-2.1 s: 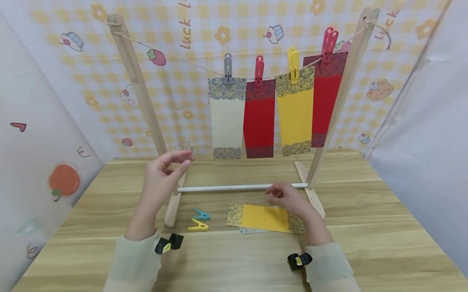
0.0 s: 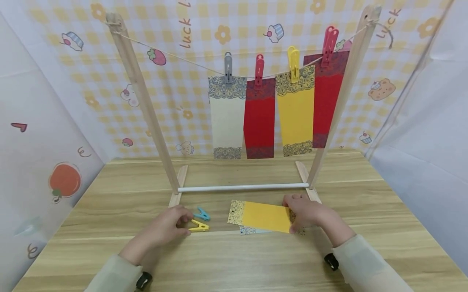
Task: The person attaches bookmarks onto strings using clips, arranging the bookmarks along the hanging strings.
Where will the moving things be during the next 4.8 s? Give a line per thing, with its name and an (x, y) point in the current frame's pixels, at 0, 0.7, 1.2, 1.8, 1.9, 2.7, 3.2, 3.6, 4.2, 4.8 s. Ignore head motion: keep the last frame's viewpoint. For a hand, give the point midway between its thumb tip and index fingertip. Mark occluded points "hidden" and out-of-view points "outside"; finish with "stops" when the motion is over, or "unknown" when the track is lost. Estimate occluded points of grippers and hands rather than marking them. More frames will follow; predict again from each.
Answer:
yellow bookmark with patterned ends: (266, 217) (267, 216) (266, 215) (249, 211) (248, 210) (233, 197) (218, 191) (216, 176) (215, 156) (210, 141)
yellow clip: (199, 226) (196, 223) (194, 217) (189, 210) (188, 210) (179, 189) (170, 168) (158, 151) (149, 113) (154, 86)
left hand: (189, 229) (190, 222) (186, 218) (180, 211) (180, 210) (170, 191) (159, 169) (149, 147) (140, 107) (146, 81)
right hand: (285, 223) (286, 214) (285, 214) (271, 211) (270, 211) (255, 203) (241, 199) (239, 190) (236, 177) (229, 165)

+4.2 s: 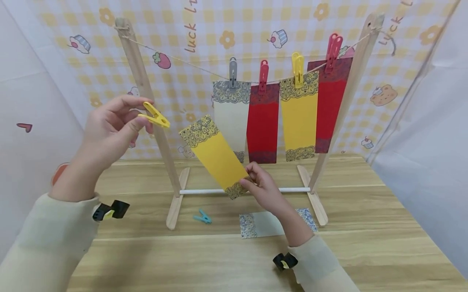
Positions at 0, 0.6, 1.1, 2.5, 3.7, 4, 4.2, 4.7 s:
yellow bookmark with patterned ends: (218, 158) (214, 144) (212, 134) (213, 125) stops
yellow clip: (156, 116) (161, 90) (167, 76) (194, 61) (198, 70) stops
left hand: (146, 109) (153, 85) (159, 69) (189, 51) (195, 59) (195, 60) (197, 63) (199, 57)
right hand: (239, 180) (231, 168) (228, 161) (225, 152) (223, 150) (220, 152) (221, 153) (222, 156)

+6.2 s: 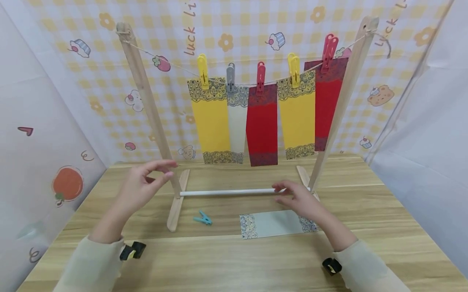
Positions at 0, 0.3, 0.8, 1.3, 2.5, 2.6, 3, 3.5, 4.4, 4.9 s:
pale blue bookmark with patterned ends: (278, 223) (278, 223) (278, 223) (277, 222) (281, 219) (281, 219) (281, 219) (281, 217) (262, 205) (239, 196)
teal clip: (203, 218) (203, 218) (203, 218) (204, 218) (204, 218) (205, 217) (204, 215) (200, 210) (189, 204) (180, 194)
left hand: (171, 169) (180, 192) (193, 210) (196, 213) (195, 217) (196, 217) (193, 217) (189, 212) (183, 206) (170, 193)
right hand: (272, 195) (281, 205) (289, 218) (294, 225) (296, 220) (296, 219) (297, 217) (296, 212) (279, 204) (259, 197)

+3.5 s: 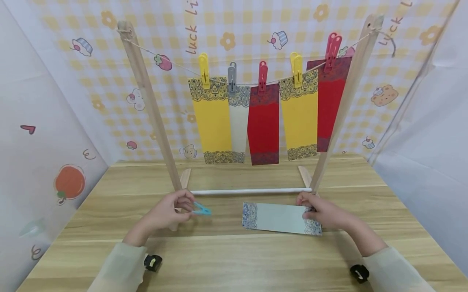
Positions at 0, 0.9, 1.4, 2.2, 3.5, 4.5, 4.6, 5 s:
pale blue bookmark with patterned ends: (282, 219) (262, 207) (238, 196) (209, 174) (186, 138) (188, 122) (189, 121) (188, 116)
teal clip: (201, 209) (190, 203) (180, 193) (161, 157) (135, 89) (150, 52) (150, 48) (156, 47)
left hand: (190, 211) (183, 205) (171, 193) (152, 157) (125, 82) (135, 38) (137, 36) (145, 34)
right hand: (298, 213) (280, 205) (261, 198) (235, 186) (209, 160) (206, 148) (206, 147) (206, 143)

